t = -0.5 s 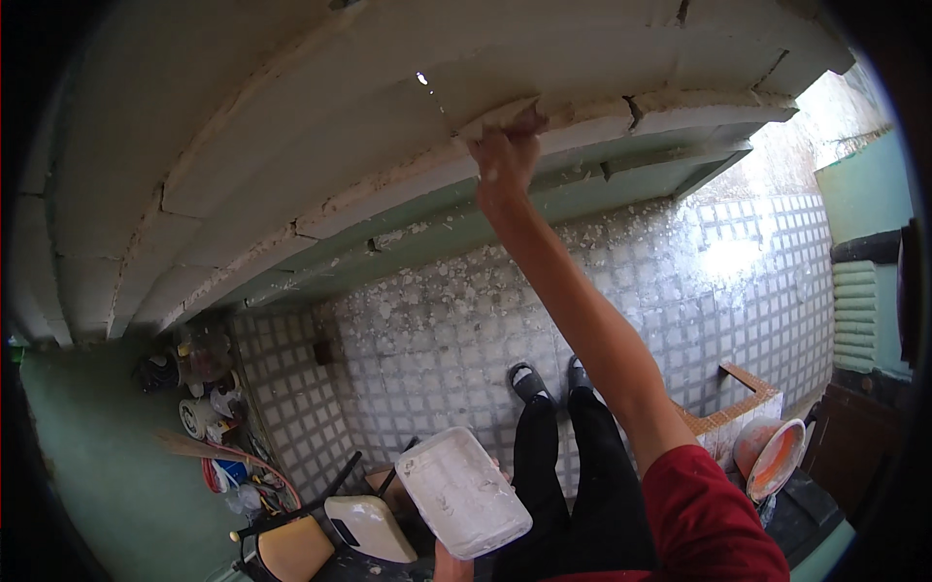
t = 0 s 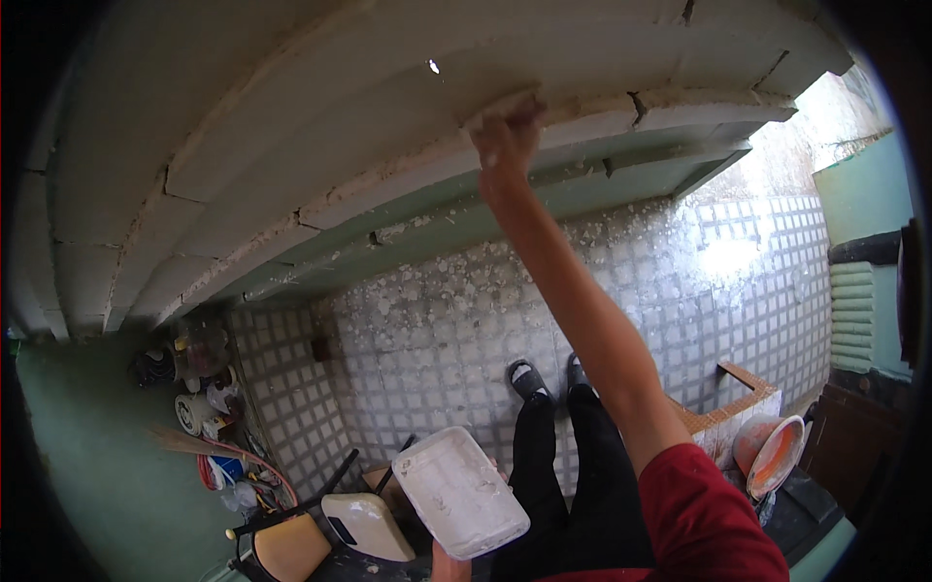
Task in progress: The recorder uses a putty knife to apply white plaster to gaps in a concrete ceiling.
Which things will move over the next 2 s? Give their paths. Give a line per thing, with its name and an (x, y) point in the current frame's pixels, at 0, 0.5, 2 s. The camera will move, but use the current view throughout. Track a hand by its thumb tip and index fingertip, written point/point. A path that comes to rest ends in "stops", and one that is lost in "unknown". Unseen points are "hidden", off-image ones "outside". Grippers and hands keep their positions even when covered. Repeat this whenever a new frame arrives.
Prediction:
putty knife: (505, 111) (503, 79) (500, 89)
right hand: (476, 114)/(481, 113) (508, 109)/(495, 74) (515, 135)/(499, 92)

